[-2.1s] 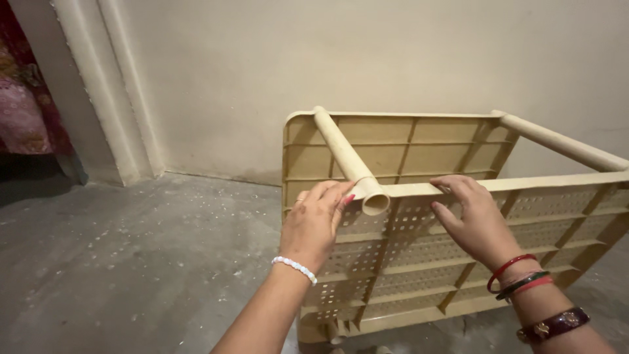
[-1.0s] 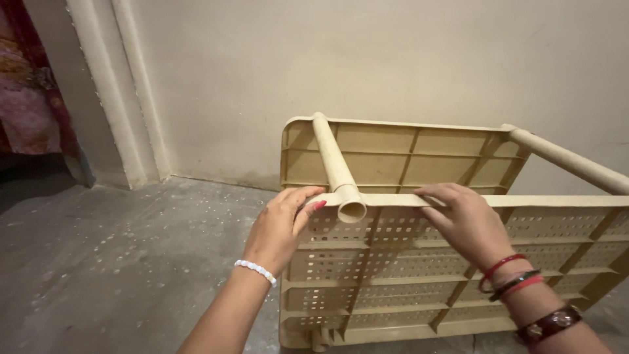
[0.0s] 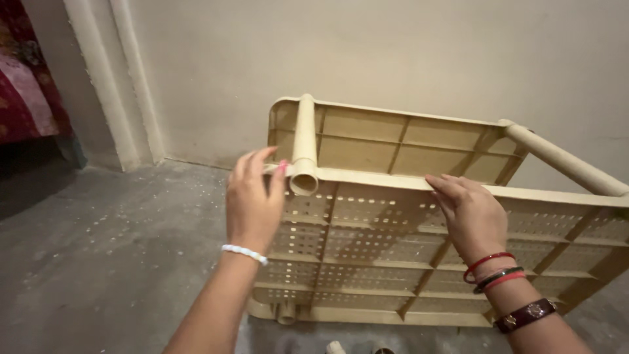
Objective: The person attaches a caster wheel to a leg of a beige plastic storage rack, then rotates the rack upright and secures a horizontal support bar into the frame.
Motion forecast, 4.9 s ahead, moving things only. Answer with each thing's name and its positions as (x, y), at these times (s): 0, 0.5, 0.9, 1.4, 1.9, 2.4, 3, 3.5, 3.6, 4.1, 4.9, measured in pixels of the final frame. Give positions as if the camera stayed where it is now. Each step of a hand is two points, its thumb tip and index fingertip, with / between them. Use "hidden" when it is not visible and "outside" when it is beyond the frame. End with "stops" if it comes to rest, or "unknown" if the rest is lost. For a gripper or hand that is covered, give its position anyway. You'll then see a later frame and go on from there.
beige plastic storage rack: (418, 211) (412, 214) (419, 216) (403, 211) (374, 207) (362, 211) (354, 210) (350, 210) (347, 208) (314, 203) (295, 201)
left hand: (282, 162)/(273, 149) (390, 205)/(385, 174) (374, 193)/(382, 182) (344, 177)/(355, 171) (290, 170)/(303, 161) (283, 183)/(287, 167) (374, 191)/(369, 178) (358, 179)/(362, 174) (350, 174)/(353, 167) (299, 164)/(301, 157) (341, 185)/(335, 166)
right hand: (434, 192)/(431, 179) (512, 204)/(531, 195) (498, 215)/(501, 203) (480, 210)/(492, 193) (435, 202)/(441, 184) (418, 215)/(423, 204) (501, 223)/(504, 199) (495, 217)/(495, 185) (491, 216)/(490, 183) (446, 212)/(443, 175) (489, 231)/(491, 210)

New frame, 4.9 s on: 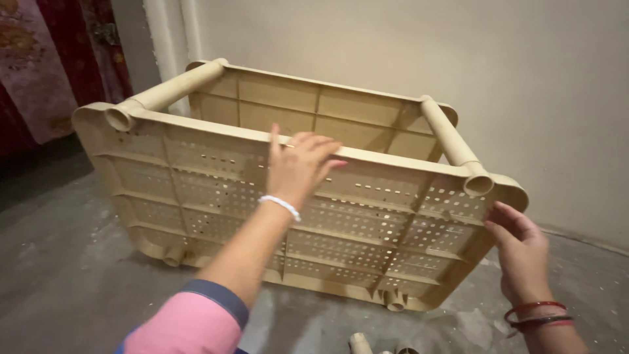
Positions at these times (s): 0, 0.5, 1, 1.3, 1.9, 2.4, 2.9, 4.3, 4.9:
beige plastic storage rack: (300, 177) (293, 176) (293, 175) (282, 176) (256, 187) (250, 180) (246, 172) (226, 158) (222, 156)
left hand: (341, 164)/(338, 146) (374, 158)/(373, 150) (369, 156)/(371, 149) (334, 146)/(329, 132) (344, 160)/(286, 154) (301, 148)/(265, 152) (253, 137)/(237, 151) (242, 190)/(209, 131) (226, 190)/(193, 128)
right hand: (488, 224)/(493, 205) (490, 218)/(511, 208) (500, 221)/(492, 219) (467, 217)/(463, 210) (409, 218)/(407, 203) (359, 225)/(365, 209) (299, 232)/(313, 219) (362, 159)/(376, 131) (382, 158)/(375, 129)

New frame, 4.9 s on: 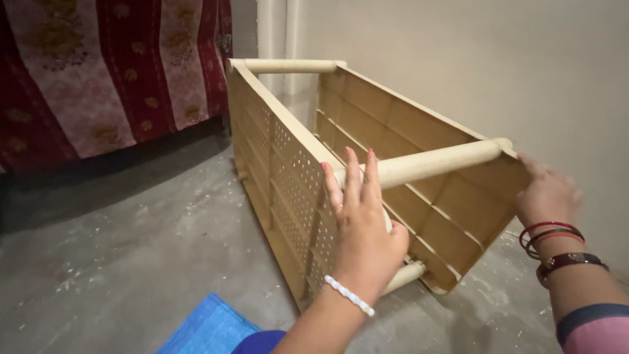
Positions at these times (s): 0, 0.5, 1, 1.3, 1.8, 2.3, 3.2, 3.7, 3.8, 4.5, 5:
beige plastic storage rack: (354, 175) (356, 190) (365, 205) (365, 198) (351, 207) (340, 201) (333, 203) (338, 204) (338, 205) (337, 201) (340, 200)
beige plastic support bar: (434, 162) (434, 162) (434, 162) (434, 162) (434, 162) (434, 162) (340, 185) (339, 184) stops
left hand: (391, 223)/(368, 153) (356, 219)/(332, 150) (311, 213)/(265, 154) (306, 210)/(259, 157) (261, 203)/(230, 149) (357, 197)/(370, 141) (436, 203)/(440, 189) (436, 212)/(432, 203) (440, 204)/(440, 191) (436, 199)/(449, 184) (437, 205)/(437, 193)
right hand: (530, 193)/(523, 158) (517, 197)/(514, 162) (512, 210)/(521, 181) (511, 199)/(505, 173) (494, 220)/(503, 191) (483, 225)/(496, 198) (471, 207)/(462, 173) stops

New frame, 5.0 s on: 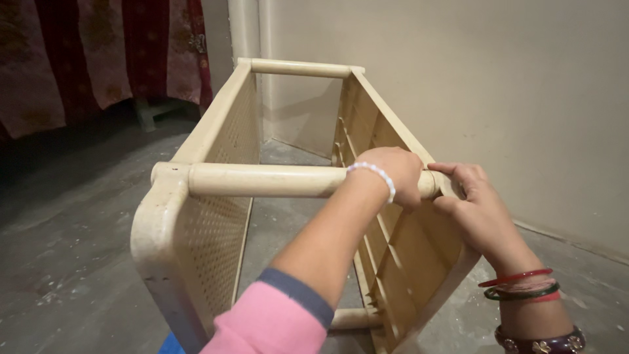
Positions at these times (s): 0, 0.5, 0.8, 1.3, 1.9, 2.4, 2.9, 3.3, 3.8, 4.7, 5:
left hand: (404, 204)/(404, 191) (409, 186)/(417, 176) (403, 195)/(414, 181) (405, 216)/(410, 186) (398, 183)/(403, 178) (386, 202)/(396, 181) (385, 199)/(393, 182) (393, 183)/(398, 177) (379, 199)/(389, 184) (389, 191)/(398, 171) (387, 191)/(392, 178)

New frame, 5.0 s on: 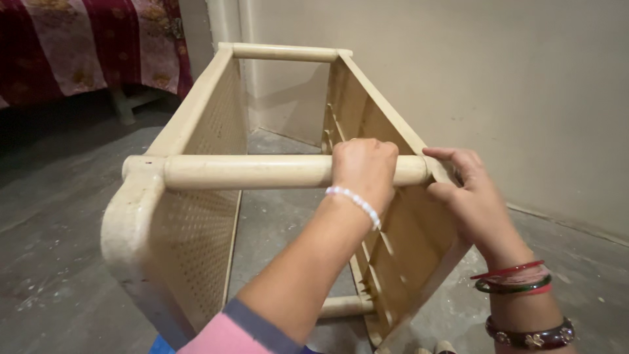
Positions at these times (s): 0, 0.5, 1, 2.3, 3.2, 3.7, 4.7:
beige plastic storage rack: (290, 193) (292, 193) (289, 201) (303, 197) stops
beige plastic support bar: (295, 171) (296, 171) (296, 180) (323, 175) (318, 174) (317, 175) (309, 175)
left hand: (381, 181)/(385, 167) (380, 200)/(377, 176) (381, 190)/(383, 174) (375, 171)/(382, 161) (368, 172)/(372, 163) (366, 175)/(370, 157) (399, 186)/(408, 173)
right hand: (434, 191)/(426, 153) (434, 189)/(427, 152) (433, 189)/(426, 157) (398, 183)/(396, 161) (386, 176)/(392, 173) (430, 170)/(405, 135) (454, 166)/(432, 150)

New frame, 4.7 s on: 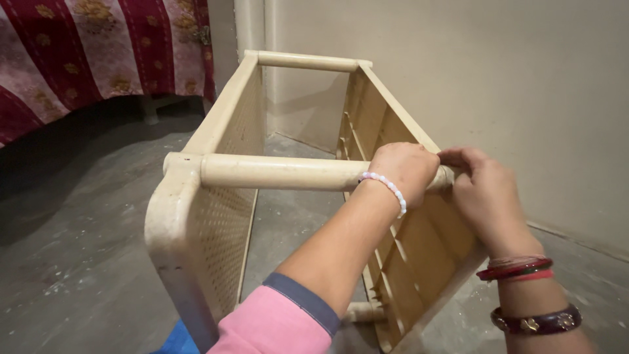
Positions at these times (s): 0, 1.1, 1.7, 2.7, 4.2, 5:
beige plastic support bar: (322, 174) (322, 168) (328, 169) (324, 167) (333, 172) (336, 173)
left hand: (409, 188)/(418, 176) (416, 198)/(418, 180) (422, 172)/(428, 161) (425, 204)/(423, 183) (399, 210)/(398, 173) (379, 173)/(385, 164)
right hand: (463, 170)/(443, 154) (447, 178)/(444, 155) (446, 177)/(446, 157) (450, 178)/(447, 157) (456, 186)/(452, 163) (397, 176)/(401, 170)

